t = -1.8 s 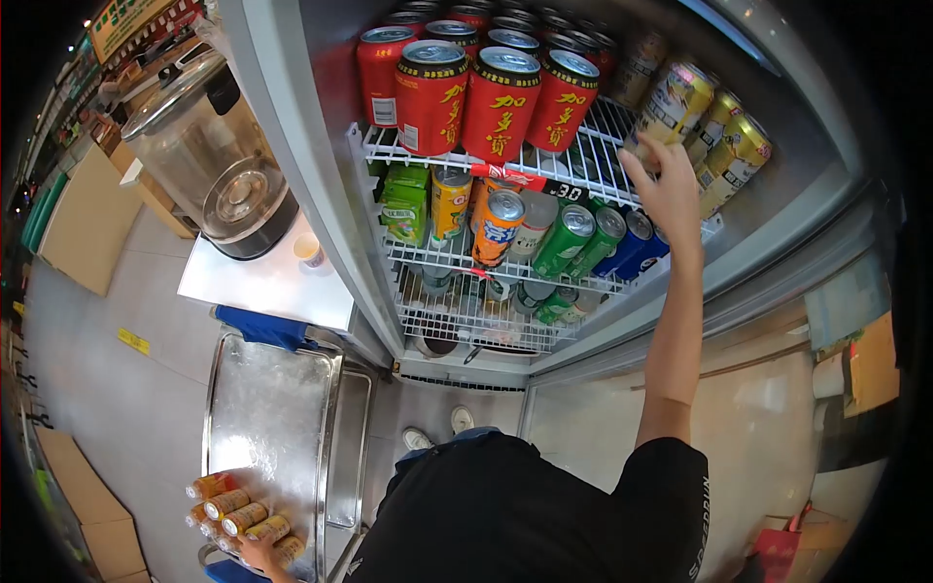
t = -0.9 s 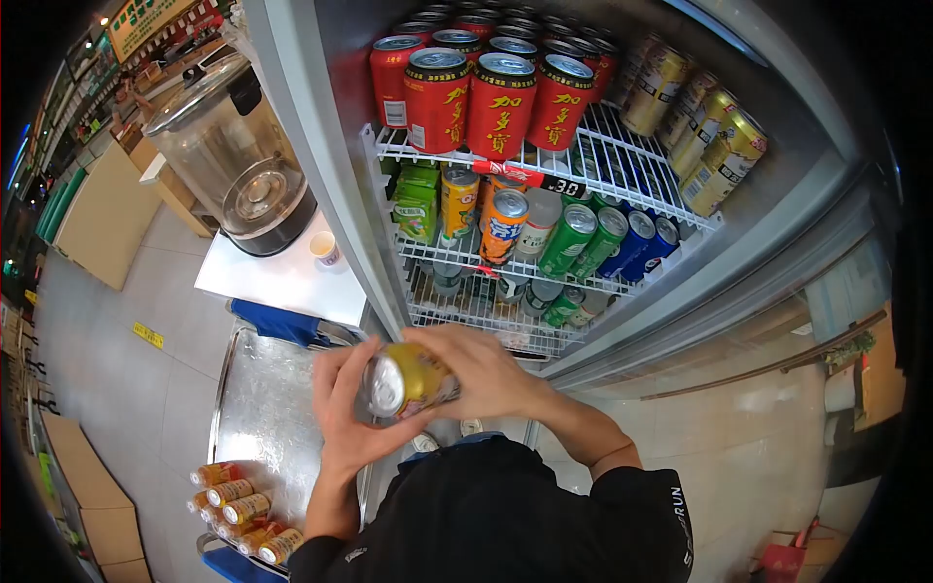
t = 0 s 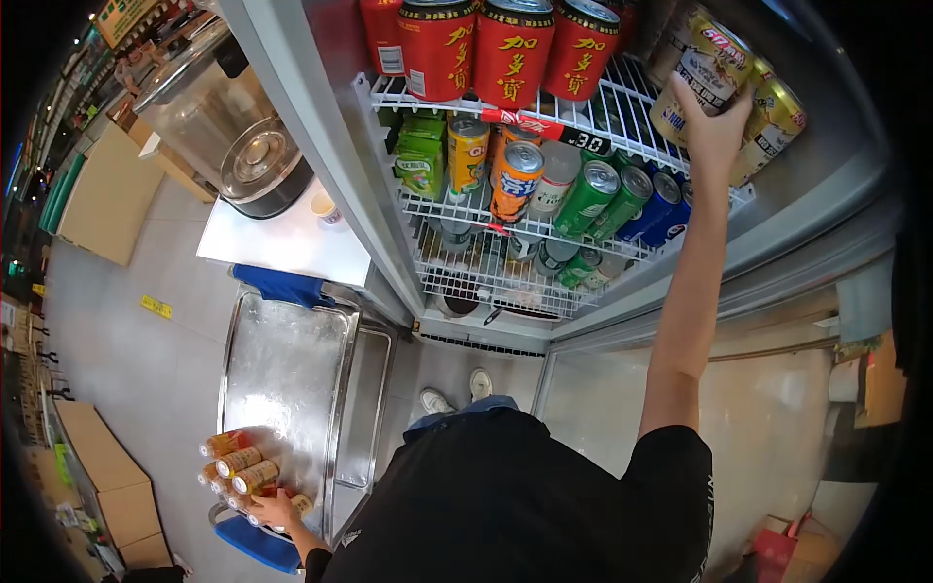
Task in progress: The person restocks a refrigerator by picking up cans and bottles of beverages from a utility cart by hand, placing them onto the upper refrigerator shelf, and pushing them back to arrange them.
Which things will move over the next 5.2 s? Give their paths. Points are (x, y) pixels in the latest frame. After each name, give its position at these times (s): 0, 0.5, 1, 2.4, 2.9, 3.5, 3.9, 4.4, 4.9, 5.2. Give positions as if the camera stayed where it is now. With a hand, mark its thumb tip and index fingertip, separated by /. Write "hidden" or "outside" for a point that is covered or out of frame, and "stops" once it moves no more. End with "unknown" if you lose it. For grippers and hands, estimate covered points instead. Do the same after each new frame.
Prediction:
gold milk tea can: (292, 510) (291, 511) (286, 508) (702, 85) hidden hidden hidden (720, 92) stops
gold milk tea can: (255, 477) (255, 477) (255, 477) (255, 477) (255, 477) (255, 477) (257, 470) (263, 470) (341, 369) (461, 345)
left hand: (272, 493)/(241, 495) (268, 499)/(253, 522) (286, 502)/(272, 524) (417, 348)/(368, 295) (307, 406)/(285, 396) (265, 492)/(238, 504) (260, 477)/(233, 474) (261, 474)/(239, 461) (332, 401)/(302, 366) (486, 375)/(468, 307)
right hand: (676, 76)/(732, 73) (649, 118)/(663, 105) (643, 108)/(665, 93) (675, 70)/(730, 76) (650, 113)/(661, 91) (655, 109)/(673, 93) (678, 114)/(679, 96) (644, 118)/(657, 114) (560, 222)/(568, 168) (476, 359)/(467, 268)

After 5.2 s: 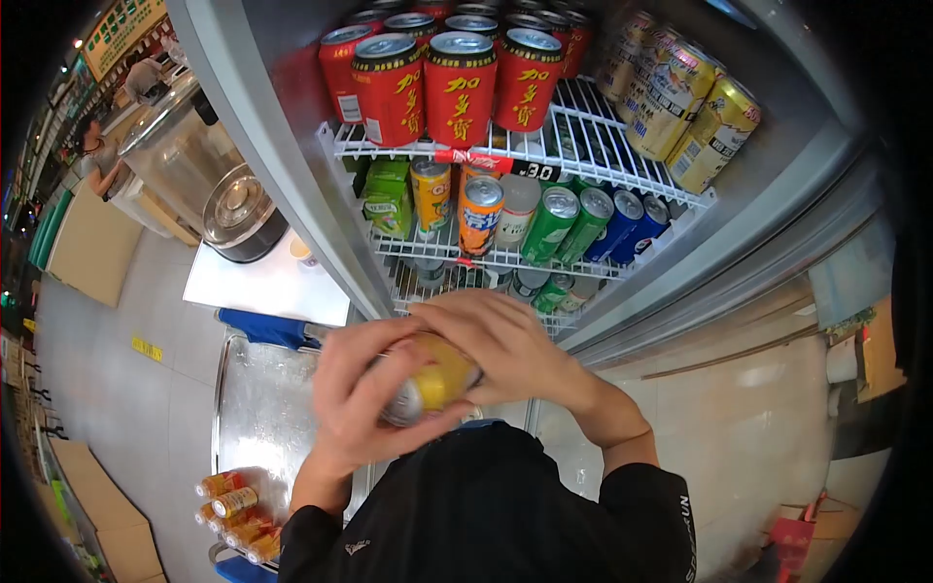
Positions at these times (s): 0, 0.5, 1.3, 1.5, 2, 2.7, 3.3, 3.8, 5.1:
gold milk tea can: (674, 102) (674, 102) (670, 84) (662, 80) (657, 83) (653, 78) (651, 93) stops
gold milk tea can: (426, 376) (737, 138) (707, 124) (707, 127) (709, 117) (704, 102) (701, 120) stops
gold milk tea can: (235, 501) (235, 501) (235, 501) (235, 501) (235, 501) (235, 501) (235, 501) (235, 501) (339, 420)
left hand: (451, 402)/(422, 341) (504, 414)/(506, 358) (660, 151)/(633, 51) (654, 149)/(615, 53) (656, 149)/(623, 92) (657, 143)/(606, 72) (598, 280)/(596, 223) (298, 438)/(293, 436) (339, 443)/(298, 407)
right hand: (443, 389)/(422, 305) (684, 123)/(760, 145) (682, 116)/(724, 109) (685, 115)/(725, 110) (676, 115)/(748, 121) (683, 122)/(738, 104) (671, 178)/(697, 168) (440, 339)/(435, 332) (368, 422)/(343, 377)

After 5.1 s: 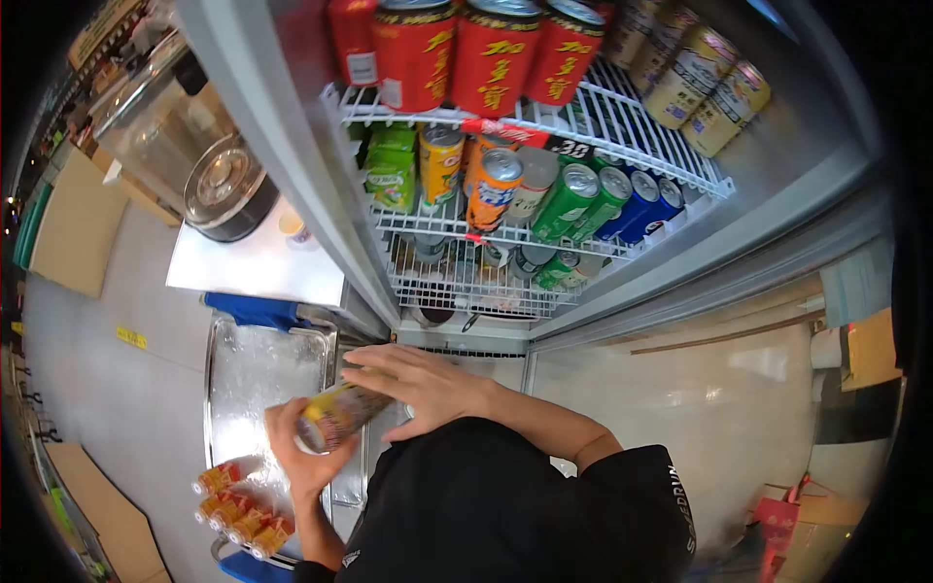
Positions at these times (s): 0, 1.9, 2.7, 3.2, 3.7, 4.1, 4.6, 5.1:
gold milk tea can: (344, 411) hidden (732, 131) stops
iced tea bottle with red label: (273, 536) (267, 537) (317, 457) (590, 302) (660, 74) (650, 77) (638, 71) hidden
iced tea bottle with red label: (249, 525) (249, 525) (249, 525) (249, 525) (249, 525) (248, 523) (252, 523) (294, 472)
left hand: (349, 439)/(303, 404) (265, 531)/(250, 557) (322, 462)/(292, 467) (427, 413)/(378, 342) (283, 422)/(279, 413) (215, 516)/(207, 542) (241, 521)/(229, 536) (295, 476)/(270, 479)
right hand: (383, 417)/(356, 371) (698, 197)/(756, 195) (393, 374)/(369, 339) (524, 331)/(540, 239) (629, 68)/(669, 58) (645, 91)/(708, 82) (606, 107)/(613, 88) (593, 143)/(600, 115)

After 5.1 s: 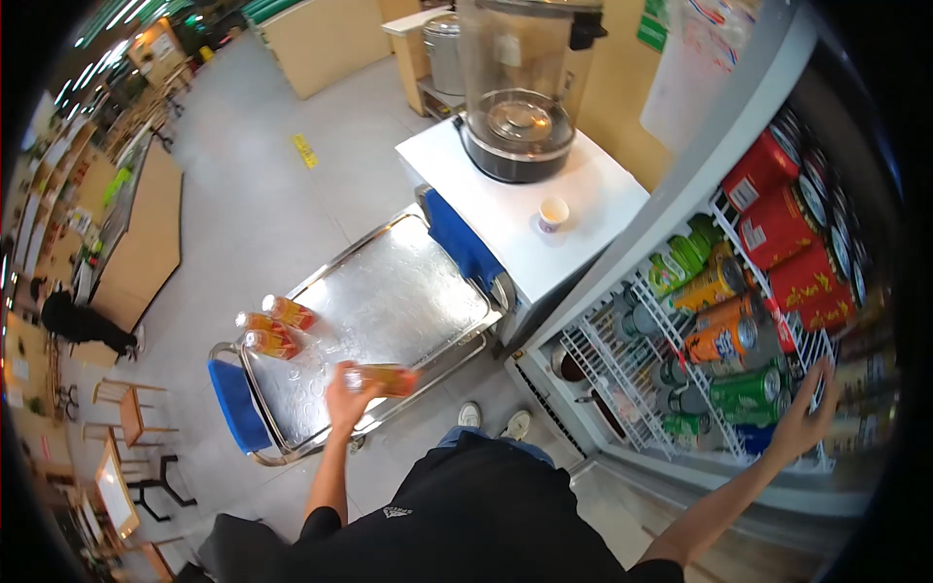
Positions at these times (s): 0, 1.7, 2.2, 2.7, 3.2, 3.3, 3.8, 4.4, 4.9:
iced tea bottle with red label: (379, 380) hidden hidden hidden hidden hidden (866, 334) stops
iced tea bottle with red label: (271, 344) (271, 344) (271, 344) (273, 343) (274, 342) (274, 343) (421, 365) (858, 430) (864, 381)

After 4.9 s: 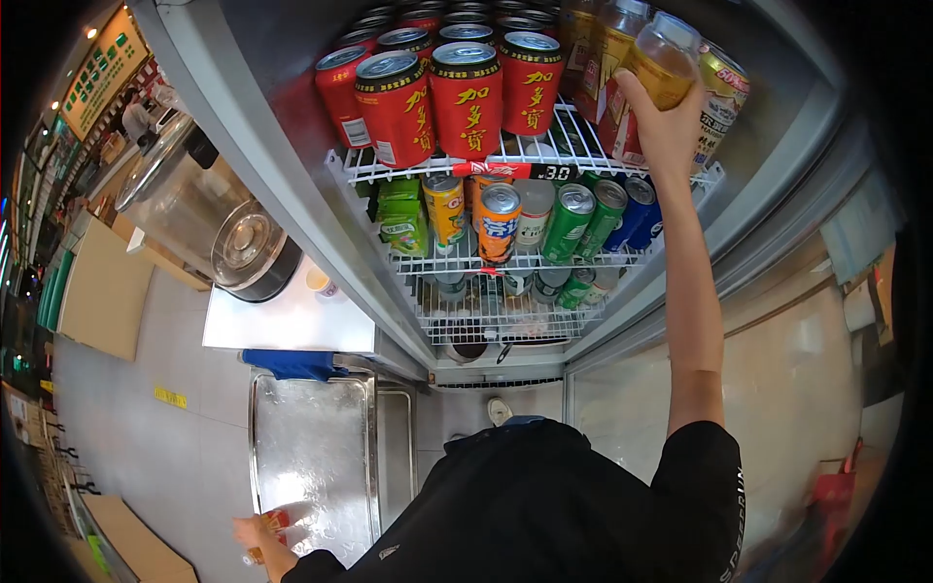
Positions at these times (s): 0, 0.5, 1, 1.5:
iced tea bottle with red label: (649, 87) (646, 88) (636, 81) (626, 80)
iced tea bottle with red label: (267, 523) (270, 525) (282, 507) (428, 344)
left hand: (256, 516)/(237, 519) (252, 518)/(240, 525) (281, 510)/(257, 509) (427, 427)/(302, 362)
right hand: (618, 77)/(681, 62) (619, 145)/(646, 127) (622, 131)/(642, 137) (625, 131)/(653, 129)

